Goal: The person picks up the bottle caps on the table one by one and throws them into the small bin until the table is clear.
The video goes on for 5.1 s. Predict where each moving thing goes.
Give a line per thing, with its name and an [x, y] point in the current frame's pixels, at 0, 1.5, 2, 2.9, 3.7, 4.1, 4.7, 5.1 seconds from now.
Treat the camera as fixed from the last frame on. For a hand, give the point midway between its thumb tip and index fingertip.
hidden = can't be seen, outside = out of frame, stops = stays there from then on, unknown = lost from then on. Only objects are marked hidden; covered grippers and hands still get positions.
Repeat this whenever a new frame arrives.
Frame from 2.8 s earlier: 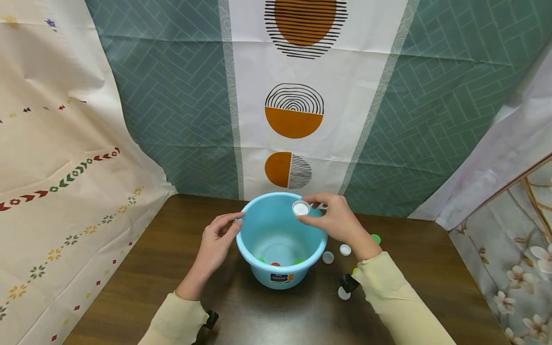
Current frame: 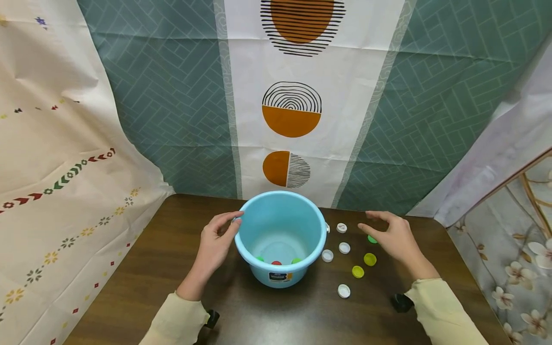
yellow bottle cap: [370, 259] [370, 258] [373, 252] [368, 228] [338, 206] [323, 200] [296, 200] [281, 205]
right hand: [361, 220] [364, 259] [368, 252] [362, 230] [333, 206] [318, 201] [291, 202] [275, 207]

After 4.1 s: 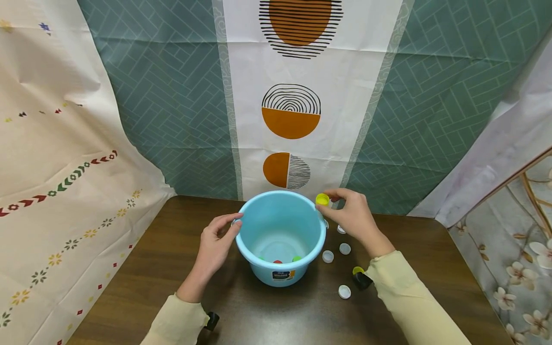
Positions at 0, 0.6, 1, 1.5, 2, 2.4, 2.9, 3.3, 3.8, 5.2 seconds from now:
yellow bottle cap: [323, 200] [295, 201] [281, 206] [274, 211] [272, 215] [273, 251] hidden hidden hidden hidden
right hand: [317, 201] [291, 203] [275, 208] [268, 214] [266, 216] [265, 217] [282, 204] [324, 192] [368, 207] [369, 239]

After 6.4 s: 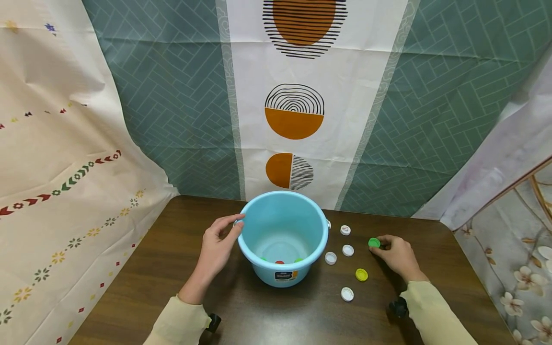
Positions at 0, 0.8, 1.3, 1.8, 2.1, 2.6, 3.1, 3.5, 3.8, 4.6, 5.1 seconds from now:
green bottle cap: [374, 243] [377, 237] [373, 226] [361, 218] [356, 212] [344, 205] [330, 200] [316, 200] [303, 202] [283, 207] [280, 217]
right hand: [372, 245] [375, 238] [371, 227] [360, 218] [353, 213] [342, 206] [327, 201] [312, 201] [299, 204] [279, 209] [277, 210]

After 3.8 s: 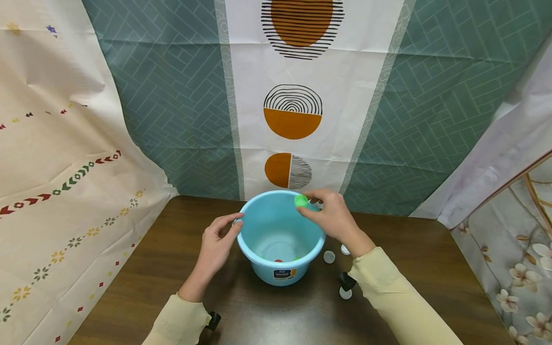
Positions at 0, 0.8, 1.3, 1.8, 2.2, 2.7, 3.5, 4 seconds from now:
green bottle cap: [301, 201] [282, 206] [279, 217] [303, 252] stops
right hand: [298, 203] [278, 208] [276, 209] [296, 198] [331, 201] [350, 220] [349, 241] [344, 244]

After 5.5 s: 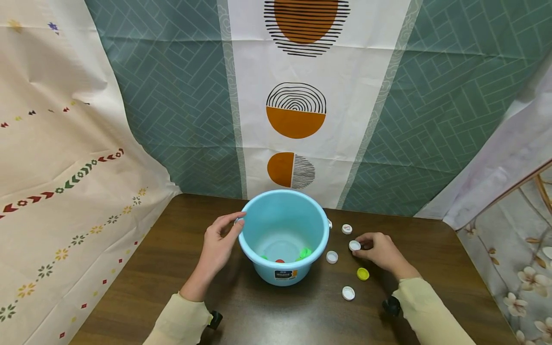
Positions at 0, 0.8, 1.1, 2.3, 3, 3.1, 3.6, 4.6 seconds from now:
plain white bottle cap: [354, 245] [357, 231] [355, 223] [327, 204] [297, 204] [291, 206] [280, 208] [276, 210]
right hand: [353, 248] [355, 233] [353, 225] [324, 206] [294, 208] [289, 209] [276, 211] [274, 214]

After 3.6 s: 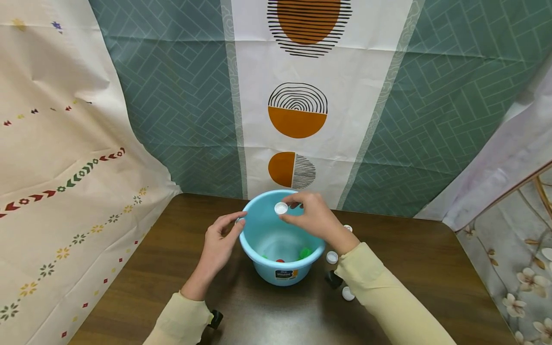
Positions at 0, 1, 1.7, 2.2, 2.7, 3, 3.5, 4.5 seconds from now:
plain white bottle cap: [281, 208] [278, 210] [280, 260] stops
white bottle cap with printed marking: [348, 228] [348, 228] [348, 228] [348, 228] [348, 228] [348, 228] [347, 230] [360, 238]
right hand: [278, 211] [275, 213] [302, 197] [343, 201] [345, 220] [344, 225] [345, 233] [358, 240]

